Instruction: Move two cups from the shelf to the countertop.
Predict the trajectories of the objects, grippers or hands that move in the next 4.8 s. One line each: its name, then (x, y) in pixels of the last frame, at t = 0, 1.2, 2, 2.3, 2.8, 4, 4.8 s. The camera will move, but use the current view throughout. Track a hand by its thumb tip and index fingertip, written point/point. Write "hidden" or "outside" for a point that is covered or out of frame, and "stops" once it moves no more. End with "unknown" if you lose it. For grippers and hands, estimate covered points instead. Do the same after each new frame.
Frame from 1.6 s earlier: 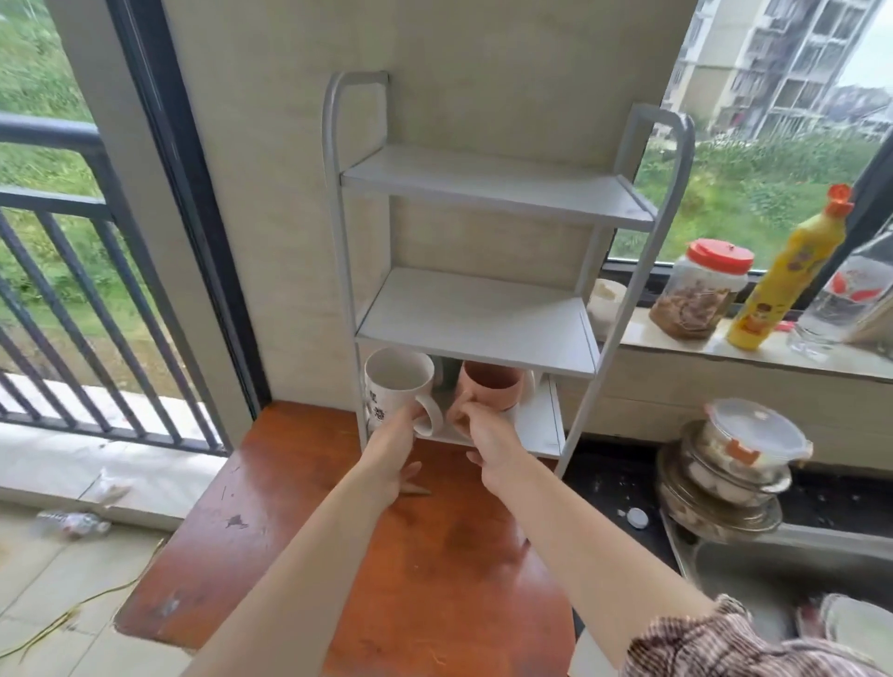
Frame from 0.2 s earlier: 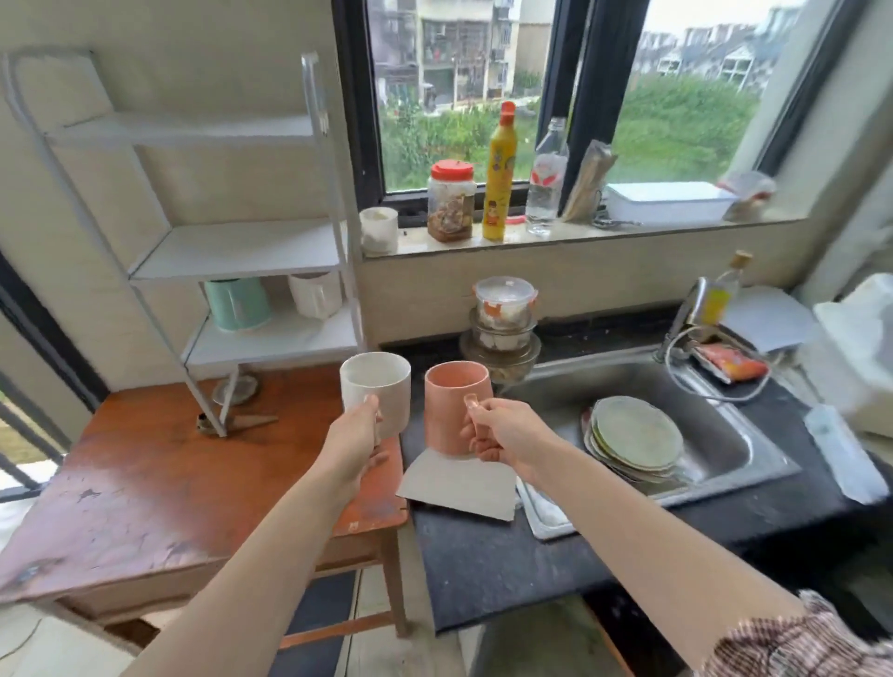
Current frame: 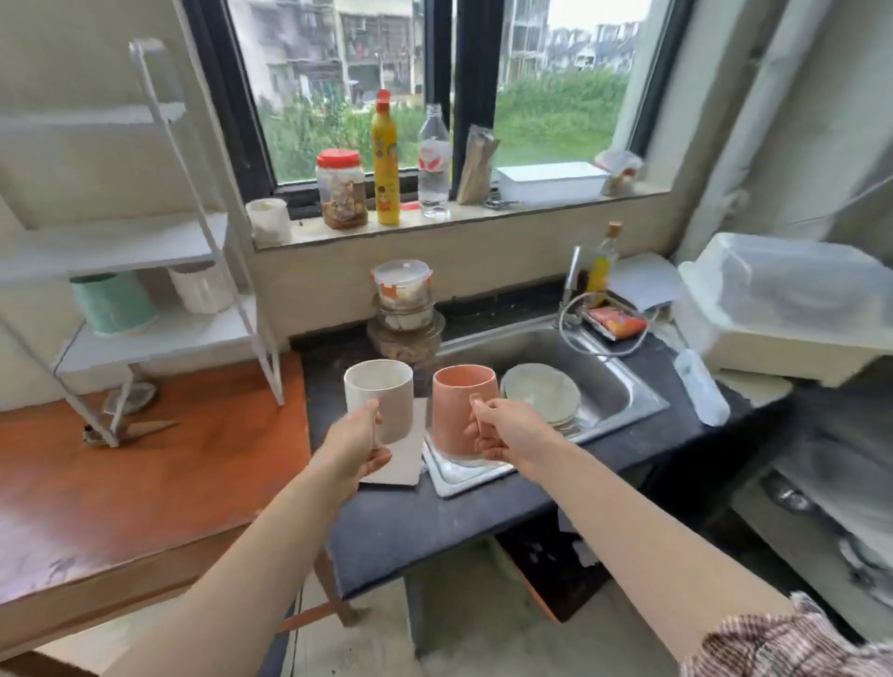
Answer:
white mug with black lettering: (380, 398) outside outside outside outside outside outside
salmon pink mug: (463, 409) outside outside outside outside outside outside
left hand: (375, 398)/(381, 414) outside outside outside outside outside (655, 433)/(626, 427)
right hand: (473, 400)/(471, 421) outside outside outside outside outside (731, 426)/(718, 390)

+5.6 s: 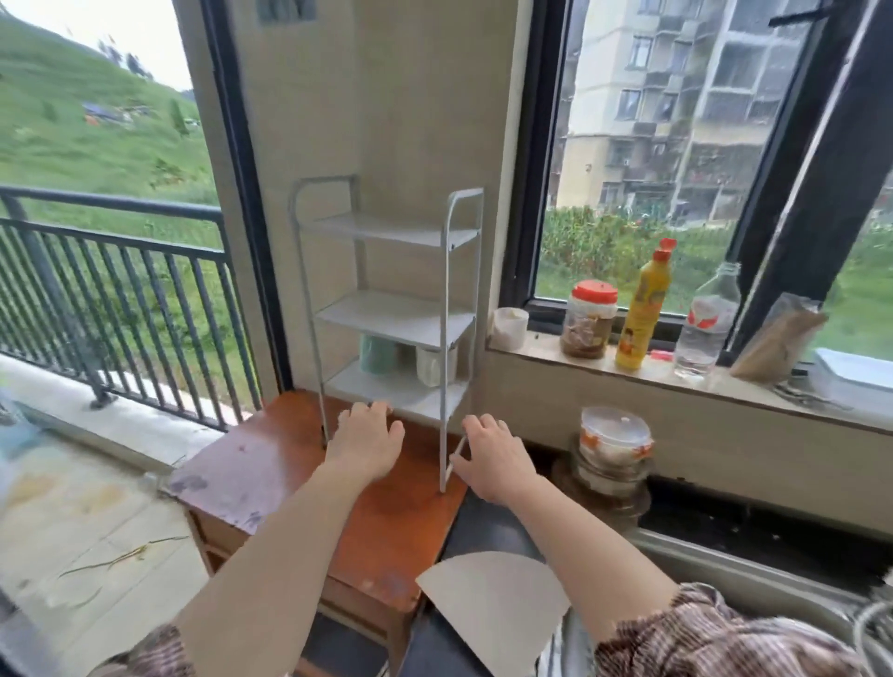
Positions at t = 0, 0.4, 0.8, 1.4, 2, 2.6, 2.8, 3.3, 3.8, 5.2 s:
mint green mug: (380, 353) (380, 353) (380, 353) (359, 357) (368, 408) outside outside hidden hidden hidden
cream mug with small print: (437, 364) (437, 364) (437, 364) (411, 371) (429, 441) outside hidden hidden hidden hidden
left hand: (394, 418)/(387, 411) (365, 381)/(363, 378) (375, 360)/(375, 360) (359, 350)/(365, 364) (358, 409)/(371, 432) outside outside unknown
right hand: (454, 448)/(465, 425) (387, 409)/(407, 389) (403, 391)/(437, 372) (408, 363)/(397, 381) (439, 445)/(429, 479) outside unknown

